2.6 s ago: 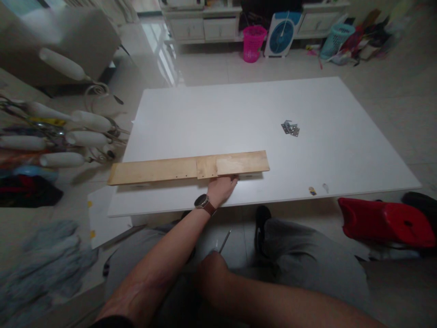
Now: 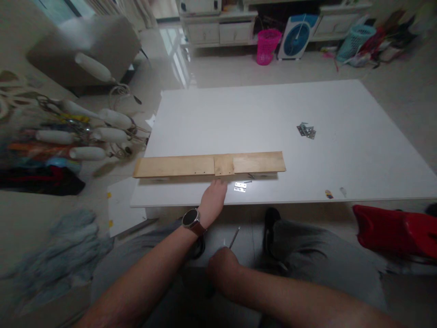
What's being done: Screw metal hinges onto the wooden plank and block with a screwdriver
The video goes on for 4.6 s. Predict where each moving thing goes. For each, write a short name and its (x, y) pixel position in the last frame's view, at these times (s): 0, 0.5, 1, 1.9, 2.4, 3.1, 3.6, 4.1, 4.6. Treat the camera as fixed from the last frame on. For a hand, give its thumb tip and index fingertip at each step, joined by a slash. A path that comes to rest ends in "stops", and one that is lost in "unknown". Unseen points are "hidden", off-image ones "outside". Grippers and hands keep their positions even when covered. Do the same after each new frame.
green-handled screwdriver: (232, 243) (232, 243) (244, 219) (279, 148) (274, 151) (273, 151) (279, 150) stops
left hand: (218, 191)/(224, 190) (223, 194)/(230, 191) (245, 188)/(245, 188) (235, 170)/(234, 168) (236, 170)/(236, 170) (235, 165)/(235, 166) (236, 182)/(238, 184) (234, 192)/(238, 196) (237, 190)/(238, 188)

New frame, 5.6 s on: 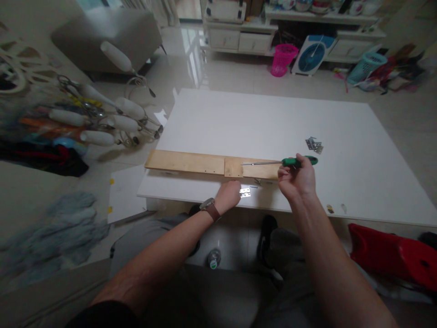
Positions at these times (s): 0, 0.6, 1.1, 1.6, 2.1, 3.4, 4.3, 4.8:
green-handled screwdriver: (285, 162) (285, 162) (284, 163) (284, 162) (283, 162) (277, 158) (261, 151) (249, 146)
silver metal hinge: (245, 192) (245, 192) (245, 192) (246, 192) (248, 192) (208, 168) (207, 172) (209, 172)
small metal screw: (244, 164) (244, 165) (243, 165) (243, 166) (243, 165) (237, 161) (223, 157) (212, 166)
left hand: (237, 192)/(238, 191) (237, 192)/(239, 191) (236, 192)/(239, 191) (239, 191)/(241, 193) (241, 191)/(243, 194) (204, 166)/(204, 168) (207, 176)/(215, 173) (210, 181)/(216, 179)
right hand: (295, 154)/(297, 161) (294, 152)/(296, 161) (292, 152)/(294, 160) (292, 153)/(295, 160) (292, 155)/(295, 160) (288, 151)/(290, 157) (267, 140)/(270, 149) (245, 141)/(255, 142)

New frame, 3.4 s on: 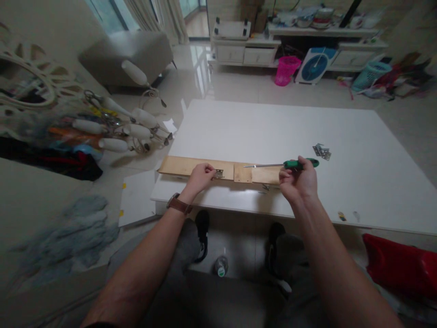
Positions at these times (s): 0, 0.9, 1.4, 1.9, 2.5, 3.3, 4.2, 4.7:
green-handled screwdriver: (286, 164) (270, 157) (259, 152) (245, 156) (241, 158) (231, 161) stops
small metal screw: (246, 167) (233, 163) (223, 171) (220, 174) (220, 176) stops
left hand: (214, 172)/(214, 174) (217, 181)/(224, 178) (219, 185)/(225, 184) stops
right hand: (297, 157)/(298, 163) (276, 147)/(279, 155) (255, 148)/(265, 148) (239, 155)/(249, 155) (234, 159)/(244, 157) (228, 163)/(232, 158) (228, 163)/(232, 153) (227, 164)/(230, 158)

